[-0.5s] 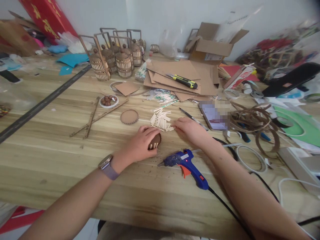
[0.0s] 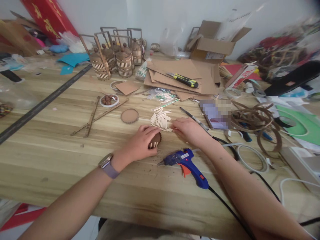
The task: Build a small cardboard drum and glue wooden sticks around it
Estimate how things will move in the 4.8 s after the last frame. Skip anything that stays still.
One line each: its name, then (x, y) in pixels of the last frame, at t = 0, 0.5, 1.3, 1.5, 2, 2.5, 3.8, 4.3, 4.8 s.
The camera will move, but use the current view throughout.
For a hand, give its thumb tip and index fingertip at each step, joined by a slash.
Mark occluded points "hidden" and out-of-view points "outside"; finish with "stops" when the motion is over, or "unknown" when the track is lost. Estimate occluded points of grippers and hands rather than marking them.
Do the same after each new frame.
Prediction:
blue hot glue gun: (184, 159) (184, 159) (184, 159) (184, 159) (184, 159) (184, 159) (204, 131) (189, 142) (187, 147)
short wooden stick: (171, 127) (166, 131) (159, 142) (159, 142) (159, 143) (158, 144) (156, 142) stops
right hand: (174, 129)/(172, 130) (169, 134)/(164, 132) (161, 144)/(160, 145) (160, 144)/(158, 146) (160, 143)/(159, 146) (160, 145)/(156, 143) (200, 147)/(204, 140) (179, 149)/(180, 153) (177, 152)/(173, 149)

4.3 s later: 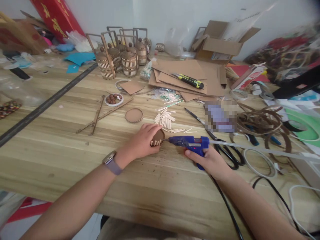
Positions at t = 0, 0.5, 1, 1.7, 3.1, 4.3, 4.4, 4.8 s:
blue hot glue gun: (194, 143) (191, 148) (188, 150) (187, 150) (188, 150) (184, 164) stops
right hand: (183, 151)/(184, 154) (181, 153)/(177, 150) (179, 154)/(175, 151) (179, 154)/(175, 151) (179, 154)/(177, 152) (177, 130)/(174, 131) (176, 130)/(174, 132) (174, 130)/(170, 130)

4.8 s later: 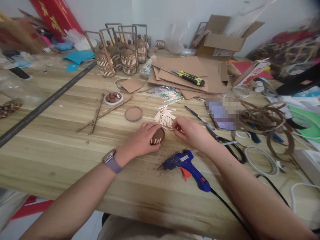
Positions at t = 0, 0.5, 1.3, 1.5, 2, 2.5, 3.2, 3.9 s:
blue hot glue gun: (183, 161) (183, 161) (183, 161) (183, 161) (183, 161) (183, 161) (183, 161) (189, 157)
short wooden stick: (173, 125) (163, 140) stops
left hand: (157, 143)/(164, 126) (158, 144)/(164, 127) (158, 144)/(164, 127) (157, 144)/(163, 127) (157, 145)/(164, 128) (159, 142)/(164, 125) (158, 142)/(161, 118) (160, 143)/(162, 120)
right hand: (174, 129)/(171, 128) (164, 140)/(163, 141) (162, 140)/(159, 142) (162, 139)/(161, 143) (162, 138)/(162, 143) (162, 139)/(163, 143) (185, 145)/(190, 149) (201, 172)/(202, 171)

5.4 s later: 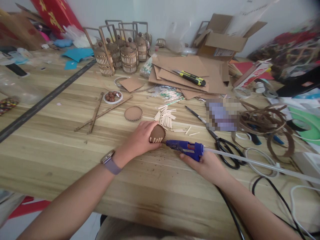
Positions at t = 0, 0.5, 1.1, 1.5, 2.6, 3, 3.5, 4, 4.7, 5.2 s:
blue hot glue gun: (189, 149) (189, 148) (188, 148) (189, 148) (189, 148) (195, 148) (183, 163) stops
short wooden stick: (194, 134) (194, 134) (194, 134) (194, 134) (194, 134) (194, 134) (194, 134) (191, 132) (163, 140) (163, 140)
right hand: (181, 154)/(177, 150) (181, 153)/(177, 152) (181, 153)/(176, 151) (180, 153)/(176, 152) (180, 153)/(176, 153) (191, 152)/(191, 165) (196, 139)/(199, 143) (188, 133)/(185, 133) (165, 141)/(163, 141) (166, 141)/(163, 142)

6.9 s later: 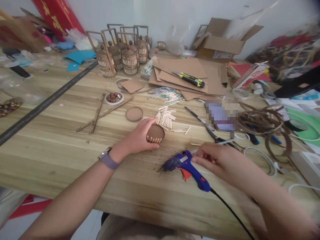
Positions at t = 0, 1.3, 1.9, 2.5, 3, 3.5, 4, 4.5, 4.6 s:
blue hot glue gun: (183, 161) (196, 144) (190, 148) (188, 149) (188, 149) (188, 149) (189, 149) (184, 166) (180, 171)
right hand: (191, 158)/(200, 163) (186, 150)/(185, 154) (181, 153)/(178, 154) (180, 153)/(175, 151) (180, 154)/(175, 152) (180, 153)/(174, 150) (179, 153)/(175, 150) (187, 167)/(186, 182) (185, 175)/(191, 191)

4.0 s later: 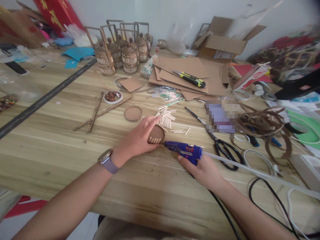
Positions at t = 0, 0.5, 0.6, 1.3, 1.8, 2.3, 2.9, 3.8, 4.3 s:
blue hot glue gun: (188, 151) (183, 168) (179, 174) (177, 180) stops
short wooden stick: (197, 146) (197, 146) (197, 146) (192, 144) (164, 141) (162, 142) (162, 142) (160, 144) (160, 144)
right hand: (178, 155)/(174, 152) (186, 169)/(185, 184) (184, 177)/(189, 193) (196, 147)/(193, 147) (166, 142)/(165, 144) (164, 143)/(164, 145) (163, 141)/(163, 145) (173, 158)/(183, 162) (185, 190)/(186, 189)

